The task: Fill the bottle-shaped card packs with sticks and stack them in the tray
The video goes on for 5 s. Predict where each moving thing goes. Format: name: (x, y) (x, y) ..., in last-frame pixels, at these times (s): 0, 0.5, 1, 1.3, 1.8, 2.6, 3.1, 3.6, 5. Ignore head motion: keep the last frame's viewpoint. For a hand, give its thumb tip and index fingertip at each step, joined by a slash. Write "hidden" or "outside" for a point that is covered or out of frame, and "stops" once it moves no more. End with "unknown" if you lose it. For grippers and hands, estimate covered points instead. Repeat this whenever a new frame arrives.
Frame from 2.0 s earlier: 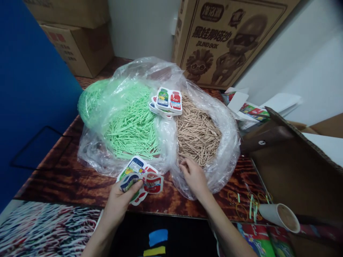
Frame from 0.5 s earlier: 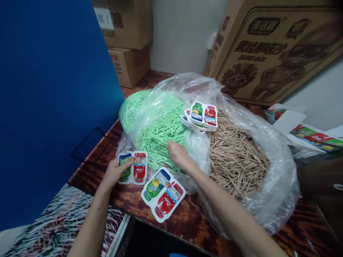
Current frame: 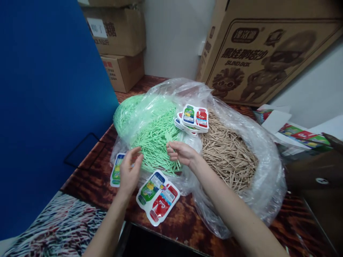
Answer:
green and red bottle-shaped pack: (158, 198) (158, 198) (158, 198) (158, 198) (161, 199) (162, 203) (158, 197) (163, 201) (180, 193)
bunch of green sticks: (170, 145) (175, 168) (176, 166) (187, 186) (189, 199) (189, 189) (187, 179) (177, 160) hidden
left hand: (140, 155)/(139, 148) (168, 151)/(171, 152) (166, 164)/(174, 168) (161, 176)/(166, 170) (160, 192)/(159, 182) (154, 187)/(155, 188) (149, 181)/(151, 181) (156, 183)/(158, 184) (169, 182)/(167, 180)
right hand: (166, 145)/(168, 150) (167, 164)/(170, 167) (172, 167)/(170, 167) (180, 186)/(178, 188) (183, 196)/(178, 198) (183, 186)/(178, 189) (181, 177)/(177, 179) (174, 159)/(173, 160) (183, 187)/(179, 169)

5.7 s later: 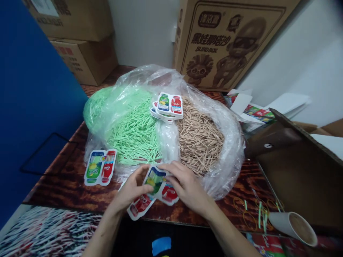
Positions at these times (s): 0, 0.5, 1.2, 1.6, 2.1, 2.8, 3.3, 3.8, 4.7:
green and red bottle-shaped pack: (162, 185) (166, 188) (159, 181) (161, 183) (160, 182) (147, 175) (143, 178) (142, 177) (149, 181)
bunch of brown sticks: hidden hidden hidden hidden (212, 132) (186, 162) (174, 189) (174, 186) (172, 179)
left hand: (155, 188)/(156, 175) (164, 183)/(167, 185) (165, 183)/(162, 186) (167, 185)/(163, 187) (166, 185)/(163, 184) (154, 178)/(151, 175) (150, 179)/(148, 176) (147, 177)/(144, 174) (152, 180)/(151, 180)
right hand: (167, 177)/(157, 168) (171, 177)/(178, 187) (214, 146)/(210, 148) (214, 140)/(210, 142) (210, 133)/(211, 137) (182, 164)/(180, 165) (169, 186)/(164, 189) (167, 184)/(162, 188) (166, 179)/(163, 183)

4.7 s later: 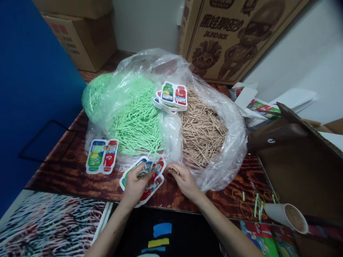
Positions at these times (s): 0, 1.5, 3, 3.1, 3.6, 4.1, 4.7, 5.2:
green and red bottle-shaped pack: (152, 171) (159, 174) (94, 156) (99, 154) (101, 154) (102, 153) (101, 154) (95, 157)
bunch of brown sticks: (175, 171) (173, 150) hidden hidden hidden hidden hidden hidden
left hand: (154, 171)/(153, 170) (163, 175)/(160, 175) (95, 153)/(92, 151) (97, 151)/(94, 148) (98, 150)/(96, 147) (97, 150)/(96, 149) (96, 150)/(91, 146) (112, 149)/(108, 141)
right hand: (169, 170)/(165, 174) (173, 142)/(172, 145) (158, 149)/(152, 148) (157, 149)/(152, 148) (146, 145)/(148, 146) (146, 146)/(146, 145) (148, 135)/(149, 139) (142, 136)/(148, 139)

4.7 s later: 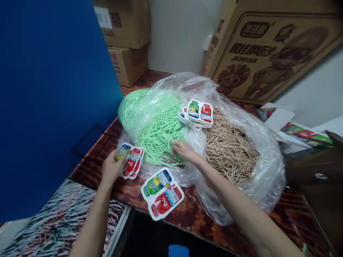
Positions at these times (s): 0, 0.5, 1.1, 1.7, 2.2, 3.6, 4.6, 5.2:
bunch of green sticks: (173, 144) (174, 150) (180, 159) (176, 158) hidden (191, 195) (195, 185) (194, 179)
left hand: (125, 155)/(121, 150) (141, 156)/(138, 148) (166, 145)/(165, 140) (176, 148)/(176, 146) (167, 146)/(166, 140) (162, 182)/(157, 174) (157, 176)/(161, 174) (154, 173)/(159, 168)
right hand: (172, 147)/(172, 151) (169, 149)/(173, 151) (174, 155)/(178, 158) (177, 159)/(173, 156) unknown

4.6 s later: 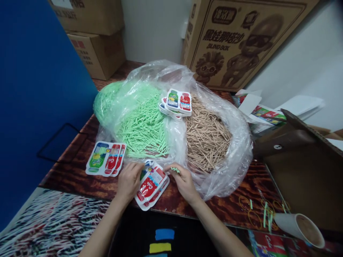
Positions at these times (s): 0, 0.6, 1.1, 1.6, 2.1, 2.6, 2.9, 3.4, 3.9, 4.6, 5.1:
green and red bottle-shaped pack: (148, 181) (146, 179) (138, 170) (157, 178) (164, 181) (174, 172) (172, 174) (178, 174) (176, 174) (179, 165) (181, 150)
bunch of green sticks: (175, 170) (174, 164) (163, 148) (162, 141) (169, 150) hidden hidden hidden hidden hidden hidden
bunch of brown sticks: hidden hidden hidden hidden hidden hidden hidden hidden hidden (221, 130) (208, 153)
left hand: (140, 168)/(144, 165) (137, 166)/(142, 160) (127, 163)/(130, 158) (147, 163)/(151, 166) (157, 163)/(160, 165) (166, 162)/(167, 159) (168, 176)/(164, 178) (181, 176)/(178, 178) (180, 175)/(176, 180) (184, 167)/(179, 168) (187, 152)/(183, 152)
right hand: (170, 169)/(164, 171) (168, 163)/(162, 167) (160, 151)/(159, 151) (163, 130)/(162, 134) (166, 144)/(162, 147) (178, 164)/(170, 161) (179, 170)/(176, 165) (184, 169)/(190, 180) (217, 144)/(213, 142) (218, 136)/(215, 138) (205, 146)/(201, 148)

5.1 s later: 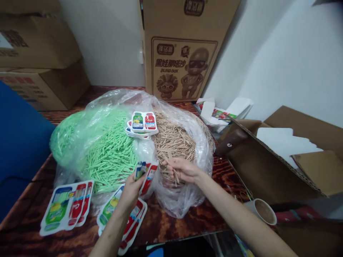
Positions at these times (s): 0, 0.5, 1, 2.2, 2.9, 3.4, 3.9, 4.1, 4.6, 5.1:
green and red bottle-shaped pack: (145, 176) (134, 188) (131, 189) (142, 187) (141, 187) (146, 189) (144, 185) (144, 186) (131, 188) (89, 211)
bunch of brown sticks: (173, 170) (164, 186) (165, 178) (167, 182) (164, 179) (162, 165) (153, 172) hidden hidden hidden
left hand: (151, 176)/(150, 175) (140, 188)/(142, 183) (137, 189)/(138, 184) (144, 186)/(146, 185) (142, 186)/(143, 187) (147, 187)/(149, 188) (146, 185)/(147, 185) (142, 183)/(144, 183) (140, 187)/(140, 191) (90, 202)/(90, 202)
right hand: (168, 165)/(166, 167) (160, 191)/(160, 192) (164, 181)/(161, 179) (161, 181)/(156, 182) (158, 179)/(154, 180) (164, 158)/(163, 160) (153, 167)/(153, 169) (149, 173)/(148, 164) (135, 183)/(130, 182) (134, 179)/(130, 181)

